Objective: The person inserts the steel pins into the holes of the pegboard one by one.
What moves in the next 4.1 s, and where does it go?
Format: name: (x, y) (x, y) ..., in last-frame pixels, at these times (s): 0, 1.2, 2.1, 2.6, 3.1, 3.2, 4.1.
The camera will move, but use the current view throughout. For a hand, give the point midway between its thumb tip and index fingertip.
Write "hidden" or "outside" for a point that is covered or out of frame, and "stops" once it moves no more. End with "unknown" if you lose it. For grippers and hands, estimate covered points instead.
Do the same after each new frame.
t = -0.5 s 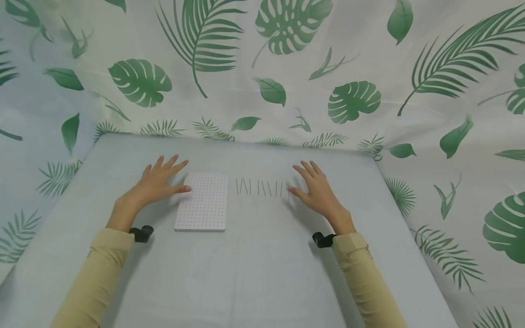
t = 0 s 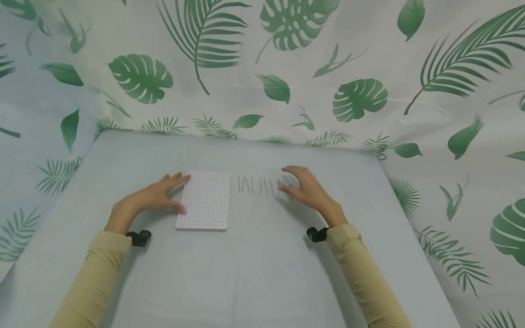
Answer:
right hand: (290, 179) (255, 181) (247, 184) (248, 180) (247, 177) (247, 178) (245, 172)

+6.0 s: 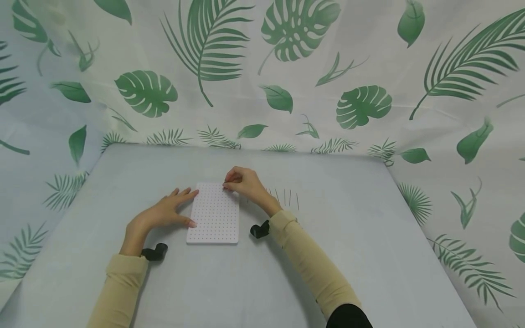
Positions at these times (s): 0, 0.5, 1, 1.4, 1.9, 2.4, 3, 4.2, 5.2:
thin steel pin: (249, 195) (249, 195) (249, 195) (249, 195) (249, 195) (249, 195) (249, 192) (245, 189) (242, 187)
right hand: (235, 184) (232, 184) (231, 186) (236, 184) (252, 183) (257, 190) (258, 194) (256, 189) (253, 187)

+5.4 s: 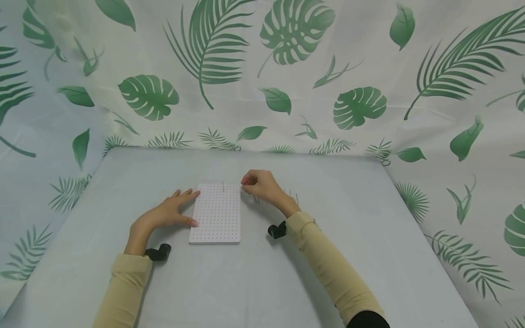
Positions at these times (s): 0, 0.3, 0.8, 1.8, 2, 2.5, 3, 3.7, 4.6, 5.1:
thin steel pin: (241, 187) (239, 185) (234, 185) (226, 187) stops
right hand: (252, 186) (249, 184) (243, 184) (236, 184) (235, 185) (232, 188) (232, 188) (241, 187) (263, 193) (263, 194)

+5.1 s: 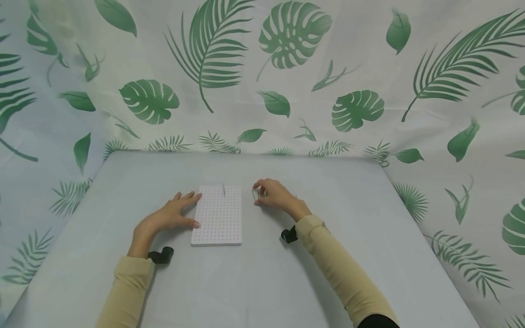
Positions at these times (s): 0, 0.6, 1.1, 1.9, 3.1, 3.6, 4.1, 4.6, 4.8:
thin steel pin: (253, 195) (254, 195) (254, 194) (252, 191) (236, 190) (230, 191) (225, 192) stops
right hand: (263, 196) (263, 197) (262, 195) (261, 190) (246, 187) (240, 189) (236, 190) (234, 193) (233, 193)

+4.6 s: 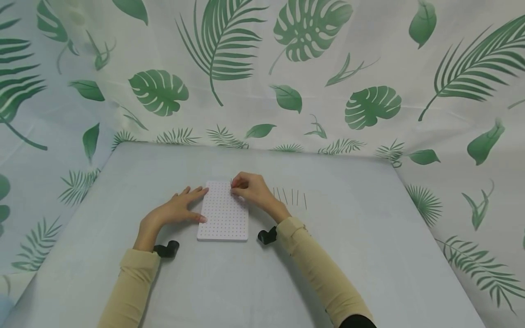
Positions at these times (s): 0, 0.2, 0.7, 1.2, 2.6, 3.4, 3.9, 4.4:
right hand: (241, 189) (240, 189) (242, 190) (253, 189) (274, 193) (274, 191) (272, 188) (266, 186)

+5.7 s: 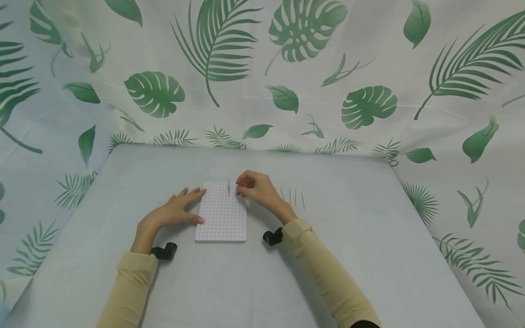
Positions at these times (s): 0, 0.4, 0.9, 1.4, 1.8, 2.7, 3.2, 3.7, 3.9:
right hand: (247, 186) (243, 187) (239, 189) (237, 192) (238, 192) (240, 194) (249, 191) (261, 189) (269, 188)

